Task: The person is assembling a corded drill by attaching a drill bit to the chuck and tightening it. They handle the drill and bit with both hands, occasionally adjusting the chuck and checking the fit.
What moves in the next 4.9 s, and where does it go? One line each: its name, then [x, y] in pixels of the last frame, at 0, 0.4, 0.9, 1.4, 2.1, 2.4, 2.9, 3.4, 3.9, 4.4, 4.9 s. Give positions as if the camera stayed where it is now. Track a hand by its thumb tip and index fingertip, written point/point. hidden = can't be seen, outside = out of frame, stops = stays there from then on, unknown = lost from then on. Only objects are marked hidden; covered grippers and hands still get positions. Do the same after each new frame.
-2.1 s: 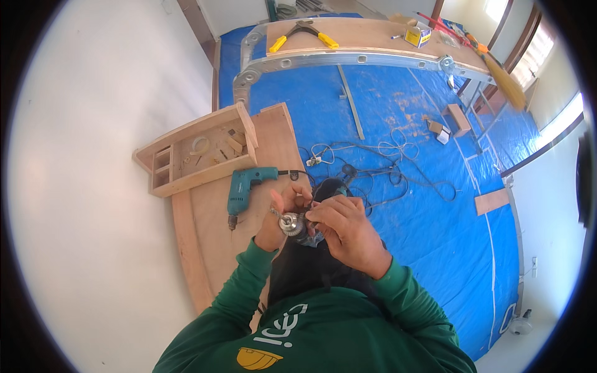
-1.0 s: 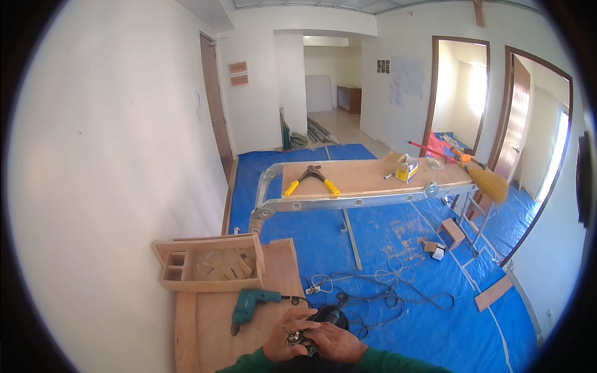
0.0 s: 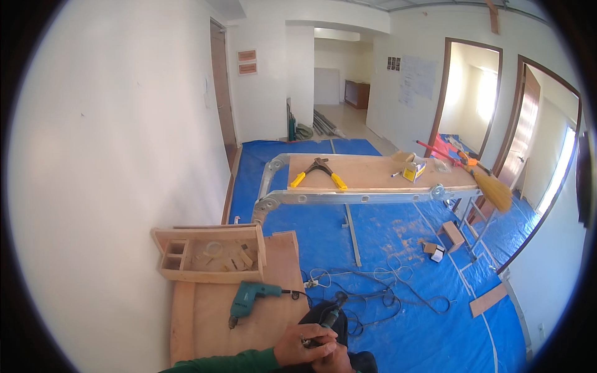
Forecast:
teal and black corded drill with bit: [320, 336] [318, 334] [331, 338] [329, 349] [313, 332] [307, 329] [310, 336] [311, 335] [309, 333] stops
small chuck key: hidden hidden [340, 338] [321, 313] [314, 302] stops
left hand: [330, 346]/[333, 334] [326, 338]/[325, 325] [324, 334]/[326, 333] [352, 352]/[341, 349] [327, 330]/[318, 330] [321, 327]/[314, 326] [329, 334]/[319, 332] [328, 334]/[318, 331] [325, 332]/[316, 330] stops
right hand: [316, 349]/[310, 341] [316, 347]/[311, 342] [342, 341]/[336, 336] [328, 315]/[319, 311] [310, 306]/[302, 309] [308, 305]/[301, 307] [311, 307]/[303, 310] stops

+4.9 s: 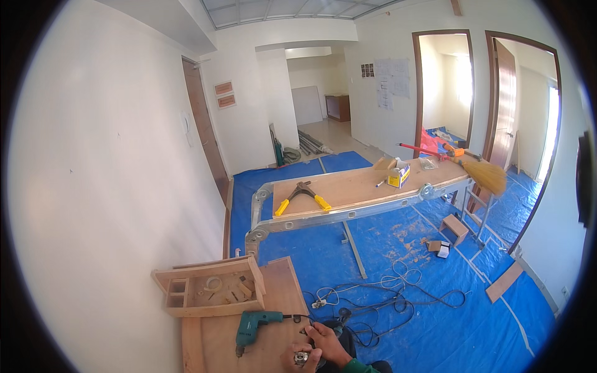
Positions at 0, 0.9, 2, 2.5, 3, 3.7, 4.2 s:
teal and black corded drill with bit: [308, 352] [308, 353] [309, 354] [310, 354] [310, 354] [311, 355] [319, 359]
small chuck key: [311, 322] [311, 322] [312, 322] [312, 322] [314, 322] [313, 322] [339, 357]
left hand: [318, 350]/[311, 349] [320, 350]/[312, 349] [320, 350]/[312, 349] [321, 351]/[313, 350] [323, 351]/[314, 350] [323, 353]/[314, 351] outside/[305, 350]
right hand: [308, 327]/[305, 334] [308, 327]/[305, 333] [309, 327]/[304, 332] [309, 327]/[305, 334] [310, 327]/[304, 332] [310, 327]/[306, 331] [336, 358]/[335, 350]

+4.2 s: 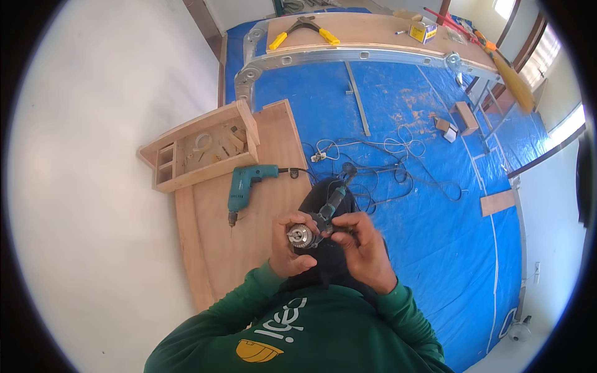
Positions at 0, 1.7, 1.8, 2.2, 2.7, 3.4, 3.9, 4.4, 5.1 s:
teal and black corded drill with bit: [315, 229] [303, 231] [306, 229] [317, 208] [315, 202] [311, 213] [304, 219] [293, 219] [284, 224]
small chuck key: [340, 229] hidden hidden hidden hidden hidden [299, 233] [306, 227] [282, 202]
left hand: [318, 265]/[299, 215] [312, 243]/[304, 230] [312, 246]/[304, 233] [317, 254]/[310, 247] [318, 261]/[315, 260] [309, 218]/[296, 212] [268, 229]/[293, 216] [229, 194]/[281, 192] [249, 223]/[283, 197]
right hand: [336, 231]/[335, 219] [324, 223]/[311, 213] [327, 214]/[312, 207] [302, 234]/[279, 212] [318, 247]/[287, 224] [311, 232]/[312, 202] [303, 244]/[299, 229] [307, 234]/[305, 220] [297, 222]/[281, 212]

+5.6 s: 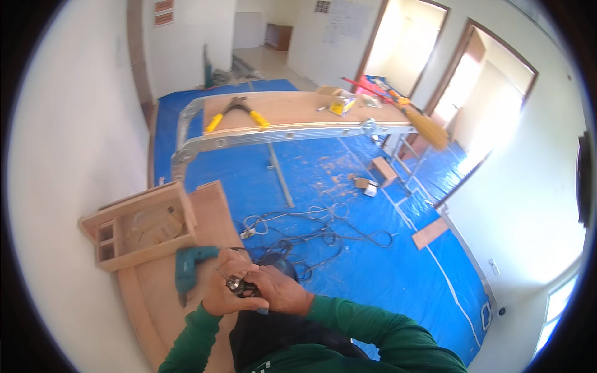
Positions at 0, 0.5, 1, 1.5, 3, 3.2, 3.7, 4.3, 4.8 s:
teal and black corded drill with bit: [246, 289] [275, 296] [288, 295] [283, 299] [253, 305] [263, 320] [287, 312] [296, 315] [298, 322]
small chuck key: hidden hidden hidden hidden [250, 285] [271, 303] [276, 280] hidden hidden
left hand: [268, 305]/[255, 269] [295, 304]/[291, 287] [308, 300]/[303, 290] [281, 311]/[272, 296] [209, 292]/[243, 269] [231, 277]/[263, 282] [260, 272]/[268, 276] [285, 280]/[282, 281] [273, 278]/[274, 285]
right hand: [254, 296]/[246, 277] [273, 307]/[264, 293] [283, 309]/[279, 301] [284, 311]/[282, 306] [254, 293]/[255, 288] [267, 308]/[273, 304] [277, 287]/[273, 276] [286, 285]/[287, 281] [277, 285]/[279, 284]

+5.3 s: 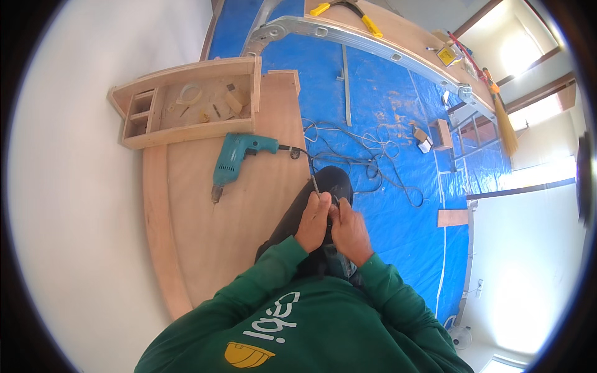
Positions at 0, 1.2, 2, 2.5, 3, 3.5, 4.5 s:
teal and black corded drill with bit: [338, 257] [342, 246] [343, 250] [342, 250] [345, 251] [345, 255] [349, 248]
small chuck key: hidden [343, 224] [335, 220] hidden hidden hidden [361, 233]
left hand: [328, 196]/[327, 203] [306, 187]/[336, 204] [333, 226]/[337, 190] [359, 227]/[350, 197] [361, 228]/[347, 203] [352, 232]/[343, 203] [322, 184]/[356, 203]
right hand: [332, 208]/[339, 211] [351, 228]/[345, 222] [343, 226]/[343, 222] [348, 225]/[346, 214] [347, 228]/[347, 215] [344, 232]/[349, 223] [357, 237]/[363, 231]

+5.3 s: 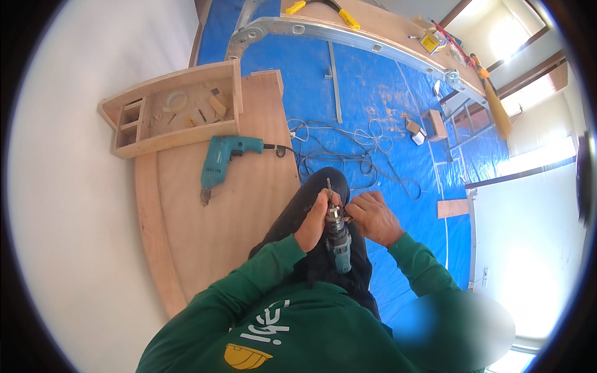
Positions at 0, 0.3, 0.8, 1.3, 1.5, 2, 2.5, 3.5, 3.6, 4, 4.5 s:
teal and black corded drill with bit: [338, 242] [337, 243] [340, 252] [341, 250] [341, 252] [339, 217] [334, 211] [340, 234] [344, 240] stops
small chuck key: [346, 217] [341, 219] hidden hidden hidden hidden hidden [353, 230] [360, 234] [361, 222] [345, 215]
left hand: [318, 192]/[337, 205] [316, 199]/[334, 205] [356, 222]/[338, 210] [354, 221]/[349, 207] [358, 216]/[348, 205] [349, 210]/[346, 204] [342, 201]/[345, 204] [329, 200]/[341, 205] [336, 199]/[342, 206] [318, 178]/[343, 208] [319, 192]/[344, 202]
right hand: [351, 216]/[350, 212] [345, 222]/[347, 216] [338, 240]/[349, 211] [336, 250]/[328, 188] [339, 255]/[326, 192] [336, 258]/[328, 191] [329, 251]/[326, 192] [356, 232]/[356, 222] [359, 235]/[359, 227] [361, 225]/[362, 219] [352, 221]/[350, 215]

